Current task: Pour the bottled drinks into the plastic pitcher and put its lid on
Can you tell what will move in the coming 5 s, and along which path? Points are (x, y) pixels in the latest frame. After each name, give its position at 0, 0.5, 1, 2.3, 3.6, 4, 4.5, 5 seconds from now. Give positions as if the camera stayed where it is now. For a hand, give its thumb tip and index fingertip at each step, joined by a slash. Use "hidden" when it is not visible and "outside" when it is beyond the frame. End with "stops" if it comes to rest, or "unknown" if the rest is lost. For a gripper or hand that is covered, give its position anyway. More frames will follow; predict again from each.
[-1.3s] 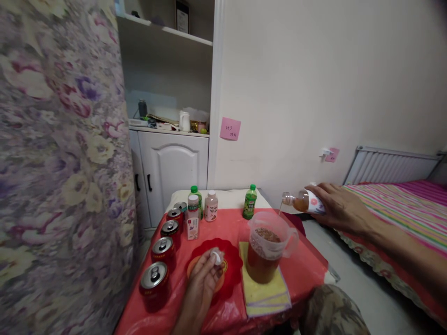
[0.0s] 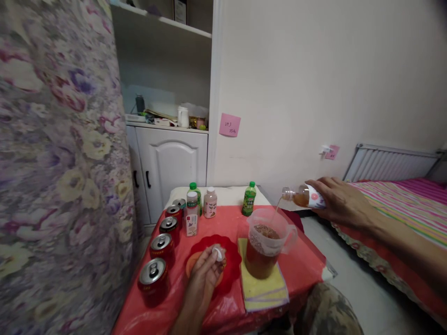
right hand: (312, 203)/(306, 186) (311, 203)/(304, 187) (312, 204)/(306, 187) (316, 203)/(309, 186) (318, 201)/(310, 184) stops

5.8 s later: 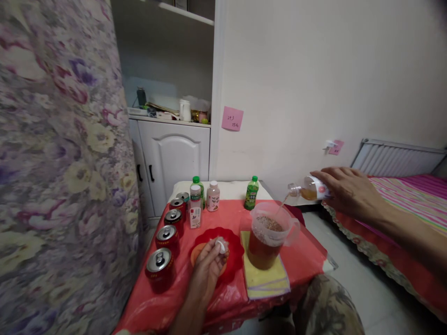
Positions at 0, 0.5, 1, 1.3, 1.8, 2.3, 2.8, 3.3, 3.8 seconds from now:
clear plastic tea bottle with white label: (320, 188) (318, 187) (313, 188) (308, 188) (299, 188) (289, 189) (287, 191) (296, 198) (299, 199)
right hand: (326, 190)/(313, 175) (325, 190)/(311, 175) (319, 188)/(303, 178) (312, 185)/(296, 179) (300, 184)/(284, 181) (285, 190)/(275, 189) (284, 193)/(273, 192) (293, 195)/(282, 195) (297, 196)/(285, 194)

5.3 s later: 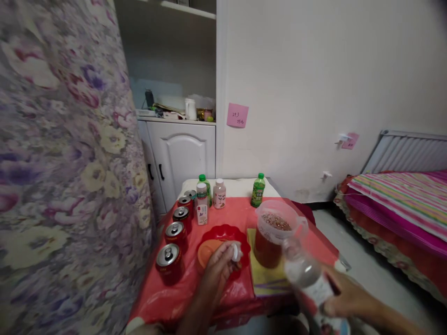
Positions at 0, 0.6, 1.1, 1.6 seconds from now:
clear plastic tea bottle with white label: (316, 294) (277, 304) (284, 303) (290, 302)
white bottle cap: (235, 252) (256, 272) (273, 277) (274, 274)
left hand: (234, 247)/(238, 246) (263, 277)/(260, 269) (286, 285)/(278, 275) (285, 274)/(272, 267)
right hand: (331, 309)/(295, 265) (287, 331)/(261, 287) unknown

